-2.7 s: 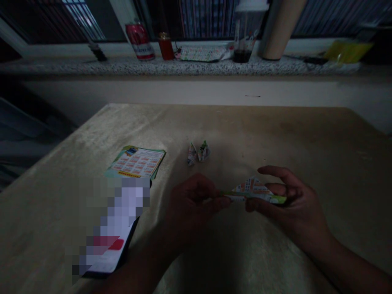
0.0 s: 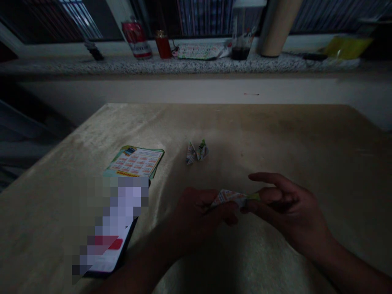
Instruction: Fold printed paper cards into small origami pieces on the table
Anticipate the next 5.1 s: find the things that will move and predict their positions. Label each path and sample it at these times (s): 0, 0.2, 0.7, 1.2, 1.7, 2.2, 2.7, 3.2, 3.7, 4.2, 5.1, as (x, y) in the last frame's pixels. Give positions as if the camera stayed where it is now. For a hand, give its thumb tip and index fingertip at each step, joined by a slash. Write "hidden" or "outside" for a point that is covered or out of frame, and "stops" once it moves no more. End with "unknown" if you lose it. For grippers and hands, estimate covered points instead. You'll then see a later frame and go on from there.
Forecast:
partly folded printed paper card: (232, 199) (230, 200) (227, 203) (229, 209) (232, 210) (235, 211) (235, 201) (236, 198) (244, 205) (244, 210) (238, 191)
left hand: (236, 207)/(235, 220) (236, 205)/(236, 219) (233, 209)/(235, 224) (242, 218)/(240, 238) (248, 218)/(244, 239) (251, 224)/(251, 233) (227, 215)/(229, 187) (228, 212)/(228, 183) (239, 225)/(238, 191) (229, 228)/(242, 198) (233, 205)/(230, 203)
right hand: (244, 207)/(246, 182) (246, 206)/(249, 187) (249, 208)/(243, 205) (246, 217)/(254, 232) (244, 209)/(261, 244) (249, 212)/(263, 249) (257, 197)/(264, 231) (244, 211)/(249, 213) (246, 206)/(253, 205) (248, 208)/(251, 208) (259, 207)/(258, 185)

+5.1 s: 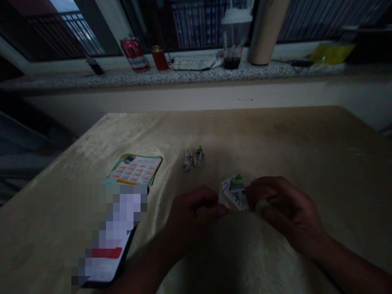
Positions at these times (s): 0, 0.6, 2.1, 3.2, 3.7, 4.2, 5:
partly folded printed paper card: (233, 195) (233, 214) (232, 200) (226, 199) (229, 209) (231, 209) (232, 232)
left hand: (228, 210)/(226, 208) (233, 249)/(225, 181) (230, 208)/(223, 189) (223, 196)/(214, 202) (227, 208)/(229, 212) (226, 207)/(228, 214) (234, 215)/(235, 227)
right hand: (253, 211)/(251, 189) (241, 228)/(236, 224) (231, 214)/(233, 219) (236, 203)/(237, 212) (237, 206)/(238, 210) (241, 205)/(241, 211) (239, 217)/(228, 214)

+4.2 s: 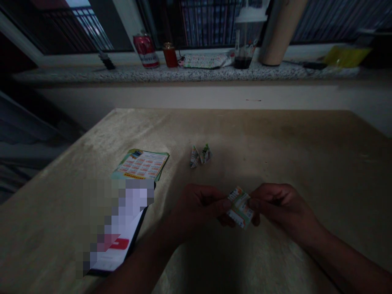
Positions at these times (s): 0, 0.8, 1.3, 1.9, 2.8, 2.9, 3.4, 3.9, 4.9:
partly folded printed paper card: (239, 207) (240, 229) (237, 220) (235, 211) (245, 223) (245, 225) (239, 215) (235, 202) (238, 199)
left hand: (235, 204)/(236, 212) (242, 213)/(242, 225) (236, 206)/(239, 218) (231, 193)/(229, 187) (239, 213)/(243, 218) (240, 212)/(243, 219) (235, 205)/(238, 211) (227, 198)/(235, 200) (239, 207)/(239, 209)
right hand: (249, 204)/(249, 210) (247, 215)/(237, 211) (244, 208)/(235, 207) (250, 213)/(241, 206) (243, 212)/(241, 220) (243, 213)/(241, 222) (242, 210)/(245, 215) (241, 206)/(243, 210) (242, 206)/(243, 205)

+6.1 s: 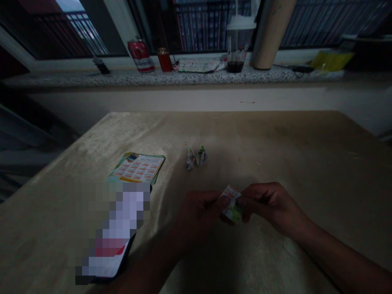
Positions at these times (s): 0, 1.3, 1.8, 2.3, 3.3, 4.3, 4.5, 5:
left hand: (233, 197)/(239, 211) (223, 202)/(225, 204) (218, 209)/(217, 209) (217, 196)/(216, 198) (220, 197)/(221, 196) (223, 201)/(224, 197) (226, 205)/(227, 202) (235, 213)/(234, 208)
right hand: (239, 201)/(242, 213) (242, 212)/(233, 205) (240, 211)/(232, 208) (237, 198)/(236, 200) (235, 193)/(236, 198) (233, 200)/(230, 196) (231, 205)/(233, 209) (236, 208)/(239, 217)

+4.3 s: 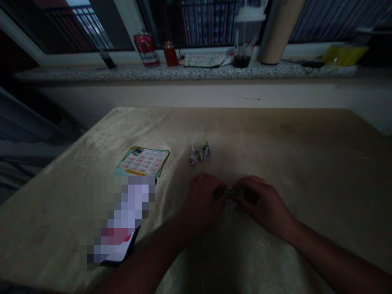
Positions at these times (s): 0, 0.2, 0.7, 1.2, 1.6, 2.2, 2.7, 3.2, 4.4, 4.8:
partly folded printed paper card: (232, 197) (235, 199) (238, 200) (240, 204) (240, 197) (238, 190) (243, 202) (244, 208) (240, 190) (239, 192)
left hand: (225, 196)/(226, 193) (228, 200)/(230, 198) (237, 208)/(237, 203) (238, 205)/(240, 212) (235, 199)/(234, 208) (228, 189)/(225, 179) (231, 193)/(228, 194) (235, 215)/(239, 200) (231, 194)/(230, 201) (231, 194)/(221, 201)
right hand: (235, 196)/(233, 192) (234, 201)/(235, 204) (238, 203)/(241, 212) (240, 209)/(246, 217) (243, 201)/(243, 211) (242, 195)/(243, 191) (255, 200)/(243, 179) (246, 198)/(246, 186) (249, 195)/(252, 203) (247, 193)/(253, 205)

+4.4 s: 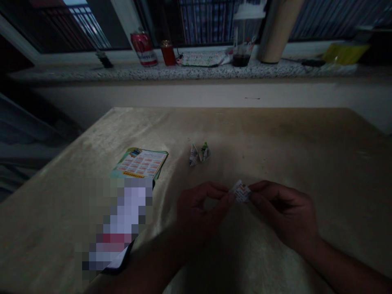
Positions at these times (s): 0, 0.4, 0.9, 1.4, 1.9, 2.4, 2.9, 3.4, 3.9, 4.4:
partly folded printed paper card: (240, 193) (240, 194) (236, 198) (234, 209) (244, 211) (241, 209) (248, 203) (239, 195) (235, 200) (235, 201)
left hand: (231, 197)/(230, 204) (231, 197)/(221, 204) (234, 210)/(243, 196) (238, 215)/(241, 215) (232, 214)/(236, 214) (234, 212)/(233, 214) (235, 208)/(235, 213) (234, 212)/(237, 198) (236, 218)/(235, 196) (233, 219)/(235, 205)
right hand: (250, 198)/(253, 206) (247, 195)/(254, 208) (245, 191)/(248, 196) (246, 213)/(238, 210) (244, 215)/(243, 214) (249, 211)/(244, 209) unknown

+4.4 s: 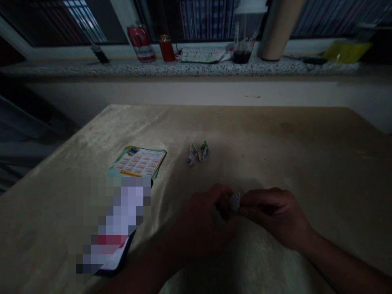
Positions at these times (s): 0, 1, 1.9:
partly folded printed paper card: (235, 202) (237, 200) (240, 215)
left hand: (233, 220)/(235, 205) (235, 217)/(240, 196) (241, 234)/(239, 203)
right hand: (237, 213)/(234, 212) (243, 210)/(230, 215) (242, 236)/(238, 227)

